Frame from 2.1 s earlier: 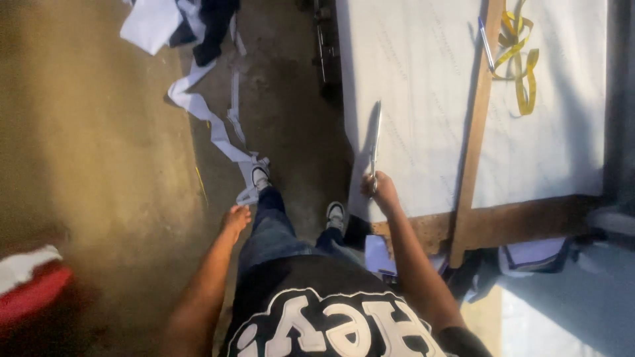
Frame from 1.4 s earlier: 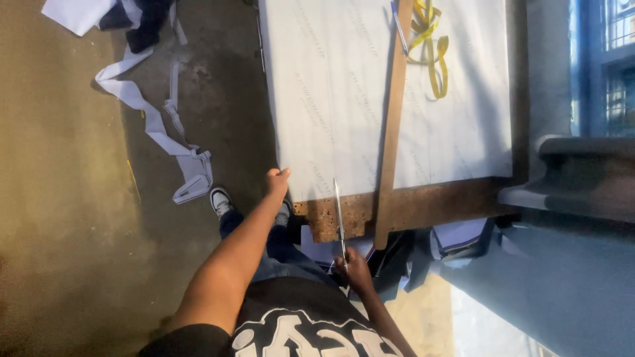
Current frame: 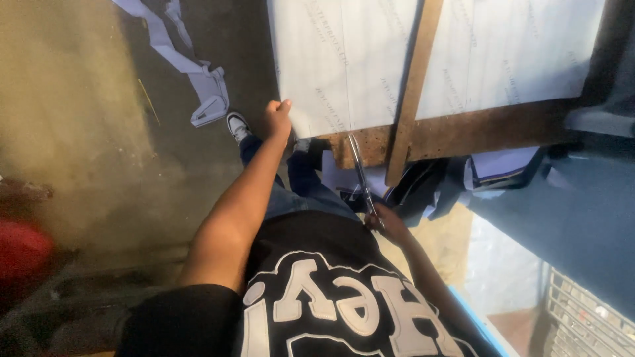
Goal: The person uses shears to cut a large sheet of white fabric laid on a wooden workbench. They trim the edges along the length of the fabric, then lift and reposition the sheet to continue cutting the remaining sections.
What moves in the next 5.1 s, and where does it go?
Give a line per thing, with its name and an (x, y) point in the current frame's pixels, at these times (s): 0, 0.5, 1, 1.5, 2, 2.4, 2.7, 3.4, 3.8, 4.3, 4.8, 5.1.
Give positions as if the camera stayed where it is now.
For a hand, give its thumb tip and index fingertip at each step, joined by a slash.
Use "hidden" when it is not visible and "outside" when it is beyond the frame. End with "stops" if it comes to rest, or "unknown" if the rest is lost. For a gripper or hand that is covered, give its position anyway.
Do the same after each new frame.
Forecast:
large metal shears: (364, 185) (361, 174) (355, 162) (354, 161) (353, 160) (352, 156) (352, 147) (350, 144) (348, 132) (347, 118) (346, 116) (345, 99)
left hand: (289, 100)/(285, 105) (286, 103)/(284, 108) (282, 104)/(279, 109) (280, 104)/(277, 108) (280, 105)/(276, 109) (282, 105)/(277, 109) (282, 108)/(278, 111) (321, 118)/(293, 101) (324, 120)/(305, 124) stops
right hand: (369, 220)/(365, 212) (358, 205)/(358, 202) (348, 190)/(351, 190) (346, 187)/(350, 190) (343, 189)/(348, 193) (342, 187)/(348, 190) (341, 175)/(347, 178) (336, 174)/(344, 176) (337, 162)/(344, 163) (335, 147)/(341, 145) (331, 143)/(340, 144) (330, 125)/(340, 132)

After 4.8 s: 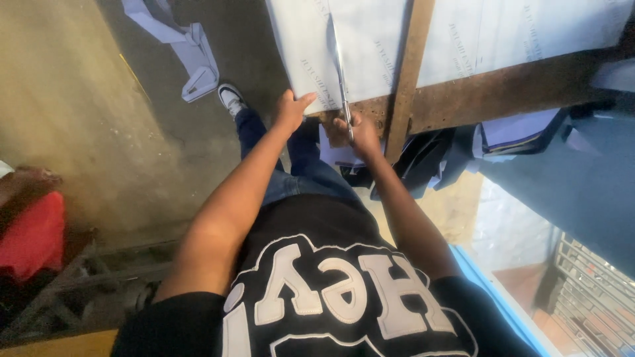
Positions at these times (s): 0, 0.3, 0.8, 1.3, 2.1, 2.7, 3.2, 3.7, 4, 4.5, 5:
large metal shears: (342, 87) (340, 66) (340, 63) (337, 48) (333, 26) (331, 2) outside outside outside outside outside
long white fabric strip: (306, 58) (304, 55) (305, 51) (305, 50) (305, 47) (304, 38) (302, 34) (299, 26) (297, 23) (295, 11) outside
left hand: (318, 93)/(300, 100) (317, 92)/(299, 99) (318, 92)/(299, 98) (309, 95)/(299, 99) (311, 93)/(300, 100) (313, 92)/(302, 96) (315, 92)/(302, 92) (315, 91)/(301, 92) (316, 90)/(302, 92) (312, 90)/(295, 95) (195, 47)/(191, 50)
right hand: (327, 120)/(337, 120) (324, 99)/(337, 105) (323, 96)/(338, 103) (319, 76)/(336, 87) (317, 52)/(340, 63) (313, 26)/(336, 39) (307, 2)/(326, 16) outside/(329, 11) outside outside outside

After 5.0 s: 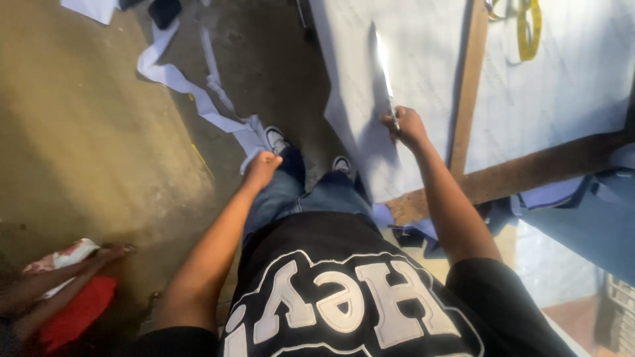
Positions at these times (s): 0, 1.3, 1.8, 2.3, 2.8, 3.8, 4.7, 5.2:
large metal shears: (387, 82) (383, 70) (381, 75) (377, 52) (376, 52) (371, 24) (365, 3) outside
left hand: (282, 160)/(276, 160) (261, 92)/(254, 95) (253, 99)/(246, 103) (250, 100)/(245, 105) stops
right hand: (380, 120)/(389, 126) (373, 97)/(384, 106) (371, 103)/(380, 110) (367, 80)/(378, 91) (366, 82)/(378, 91) (360, 57)/(374, 68) (354, 36)/(369, 50) (350, 13)/(365, 29)

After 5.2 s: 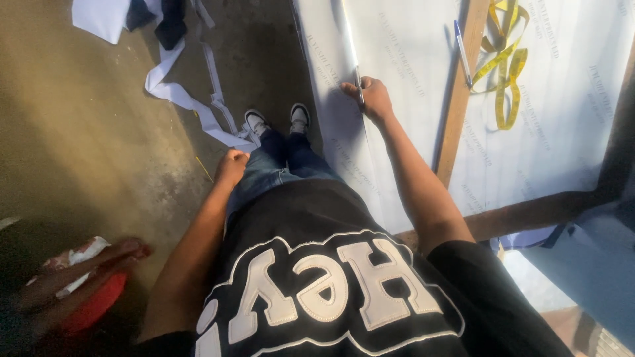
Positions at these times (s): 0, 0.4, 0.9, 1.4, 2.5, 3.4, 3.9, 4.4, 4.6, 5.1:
large metal shears: (353, 57) (353, 55) (351, 43) (351, 42) (346, 24) (346, 33) (345, 10) outside (341, 2) outside
long white fabric strip: (331, 87) (331, 87) (331, 87) (331, 87) (331, 87) outside outside outside outside outside
left hand: (247, 153)/(243, 154) (247, 151)/(243, 152) (247, 154)/(244, 156) (248, 151)/(246, 154) (263, 131)/(259, 133) (322, 25)/(306, 35) (323, 13)/(301, 31) (320, 18)/(301, 34) (320, 18)/(300, 33) (316, 7)/(303, 21)
right hand: (342, 83)/(356, 94) (341, 83)/(356, 93) (334, 65)/(358, 76) (334, 65)/(363, 75) (331, 47)/(355, 58) (334, 61)/(348, 69) (332, 37)/(345, 45) (329, 28)/(343, 39) (331, 33)/(343, 42) outside/(337, 12)

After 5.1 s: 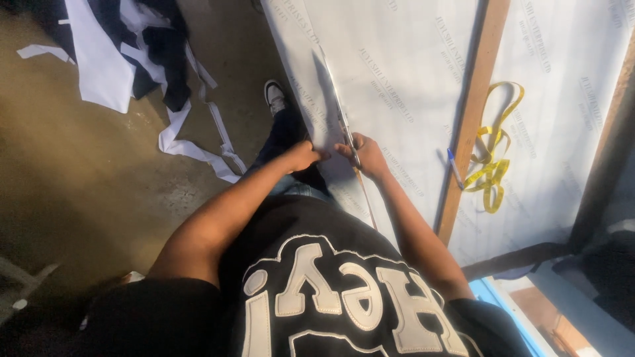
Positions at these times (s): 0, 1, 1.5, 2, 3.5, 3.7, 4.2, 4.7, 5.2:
large metal shears: (342, 115) (336, 94) (333, 91) (326, 72) (326, 54) (309, 45) (320, 56) (326, 43) (325, 37)
long white fabric strip: (323, 129) (319, 114) (318, 111) (312, 108) (305, 77) (295, 63) (291, 57) (297, 41) (299, 37)
left hand: (330, 154)/(317, 155) (324, 130)/(311, 131) (318, 125)/(306, 133) (307, 131)/(304, 136) (296, 57)/(278, 69) (288, 62)/(273, 73) (302, 90)/(287, 96) (310, 90)/(292, 98) (309, 89)/(296, 97)
right hand: (333, 147)/(347, 150) (324, 128)/(339, 132) (322, 126)/(337, 131) (318, 109)/(330, 113) (327, 102)/(323, 95) (316, 94)/(312, 87) (322, 94)/(327, 94) (316, 83)/(329, 89) (320, 80)/(332, 84)

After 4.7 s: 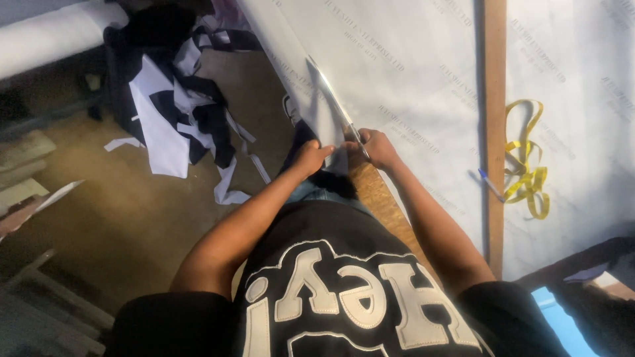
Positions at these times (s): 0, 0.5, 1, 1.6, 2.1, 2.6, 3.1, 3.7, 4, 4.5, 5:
large metal shears: (341, 112) (340, 107) (332, 91) (319, 69) (309, 51) (297, 32) (291, 22) outside outside (322, 77) (390, 208)
long white fabric strip: (317, 114) (319, 111) (316, 109) (311, 104) (311, 103) (307, 96) (307, 92) (303, 86) (300, 82) (291, 107) (328, 185)
left hand: (335, 148)/(321, 156) (334, 148)/(324, 154) (331, 151)/(323, 159) (335, 150)/(325, 156) (335, 148)/(326, 152) (337, 148)/(327, 152) (338, 150)/(328, 157) (334, 152)/(327, 157) (334, 154)/(326, 160) (319, 159)/(315, 158) (331, 190)/(318, 187)
right hand: (339, 146)/(351, 146) (342, 141)/(353, 140) (335, 127)/(345, 125) (322, 109)/(333, 108) (309, 88)/(322, 89) (297, 71)/(312, 75) (293, 62)/(307, 65) (278, 40)/(292, 44) (265, 16)/(281, 22) (338, 108)/(341, 109) (386, 238)/(392, 238)

